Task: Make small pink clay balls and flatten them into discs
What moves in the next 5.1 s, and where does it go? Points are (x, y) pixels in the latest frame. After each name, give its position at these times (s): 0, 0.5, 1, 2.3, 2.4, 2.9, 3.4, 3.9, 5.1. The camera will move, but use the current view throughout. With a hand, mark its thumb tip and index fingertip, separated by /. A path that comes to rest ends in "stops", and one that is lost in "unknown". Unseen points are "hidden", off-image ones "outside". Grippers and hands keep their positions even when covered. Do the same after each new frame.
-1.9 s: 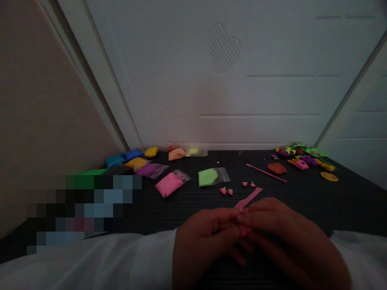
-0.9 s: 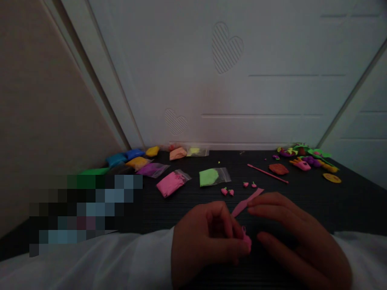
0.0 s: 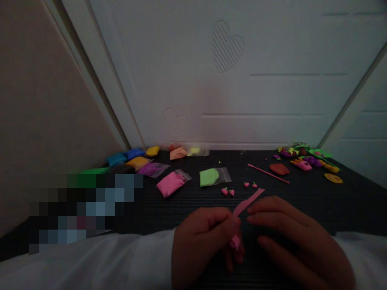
small piece of pink clay: (236, 242) hidden hidden (237, 227) (231, 227) (236, 222) (243, 255) (244, 270) hidden
left hand: (242, 218)/(240, 247) (250, 245)/(233, 231) (248, 247)/(252, 242) (248, 242)/(239, 228) (247, 247)/(238, 227) (236, 216)/(240, 199) (222, 193)/(229, 195) (223, 196)/(229, 203) (226, 199)/(232, 206)
right hand: (266, 240)/(250, 225) (262, 238)/(250, 226) (262, 236)/(251, 222) (251, 242)/(243, 219) (253, 239)/(244, 216) (245, 239)/(236, 217) (238, 267)/(238, 251) (257, 284)/(232, 262) outside/(235, 270)

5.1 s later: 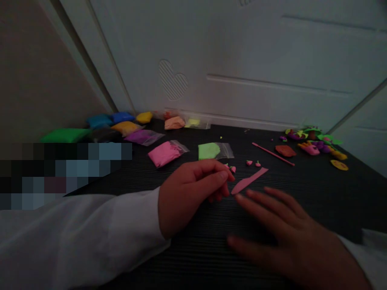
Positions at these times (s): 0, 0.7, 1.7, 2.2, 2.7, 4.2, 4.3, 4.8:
small piece of pink clay: hidden hidden (233, 235) (233, 235) hidden (238, 218) (233, 240) (232, 239)
right hand: (254, 279)/(231, 245) (251, 278)/(226, 240) (242, 253)/(240, 222) (242, 265)/(234, 227) (248, 271)/(226, 228) (243, 268)/(226, 216) (241, 260)/(223, 226) (239, 272)/(222, 225)

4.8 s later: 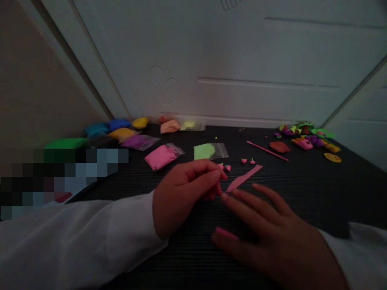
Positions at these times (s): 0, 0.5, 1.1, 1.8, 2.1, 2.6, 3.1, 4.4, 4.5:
small piece of pink clay: (226, 234) (225, 239) (221, 241) (215, 242) (222, 224) (224, 224) hidden (230, 215) (229, 241)
right hand: (235, 264)/(217, 221) (236, 264)/(216, 221) (232, 264)/(215, 222) (233, 261)/(209, 233) (238, 275)/(219, 210) (229, 230)/(231, 227) (242, 235)/(223, 215) (240, 259)/(220, 215) (239, 251)/(217, 225)

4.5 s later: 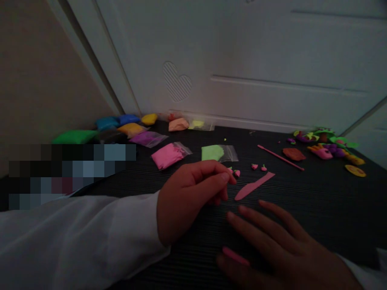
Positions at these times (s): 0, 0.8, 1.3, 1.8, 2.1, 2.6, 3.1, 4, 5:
small piece of pink clay: (236, 256) (232, 243) (234, 257) (237, 253) (238, 243) (238, 220) (238, 249) hidden (236, 236)
right hand: (247, 268)/(224, 237) (248, 268)/(223, 235) (250, 244)/(225, 223) (244, 263)/(219, 235) (243, 262)/(221, 227) (246, 277)/(226, 218) (248, 271)/(223, 234) (247, 279)/(224, 227) (240, 257)/(235, 228)

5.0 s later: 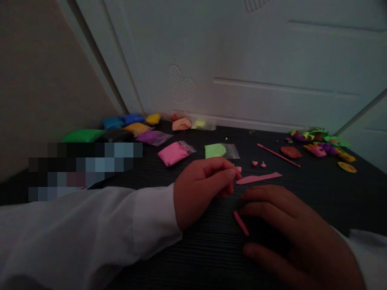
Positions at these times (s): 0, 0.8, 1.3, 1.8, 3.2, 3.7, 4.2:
small piece of pink clay: (241, 223) (247, 214) (244, 215) hidden (239, 201) (239, 202) (244, 215)
right hand: (246, 241)/(240, 216) (254, 275)/(236, 212) (250, 219)/(250, 220) (252, 268)/(235, 208) (263, 253)/(242, 197) (253, 211)/(239, 190) (252, 230)/(253, 224)

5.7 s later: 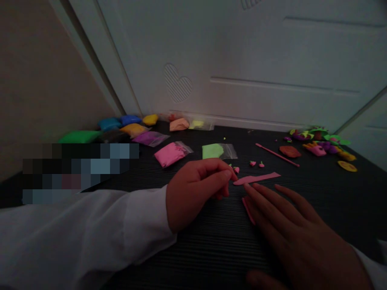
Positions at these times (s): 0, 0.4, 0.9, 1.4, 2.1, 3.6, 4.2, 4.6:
small piece of pink clay: (249, 210) (248, 211) (246, 207) (242, 221) hidden hidden hidden hidden
right hand: (249, 267)/(246, 204) (247, 238)/(250, 207) (253, 216)/(250, 215) (246, 242)/(233, 204) (243, 284)/(224, 220) outside/(225, 234) (246, 270)/(223, 243) (245, 278)/(222, 245)

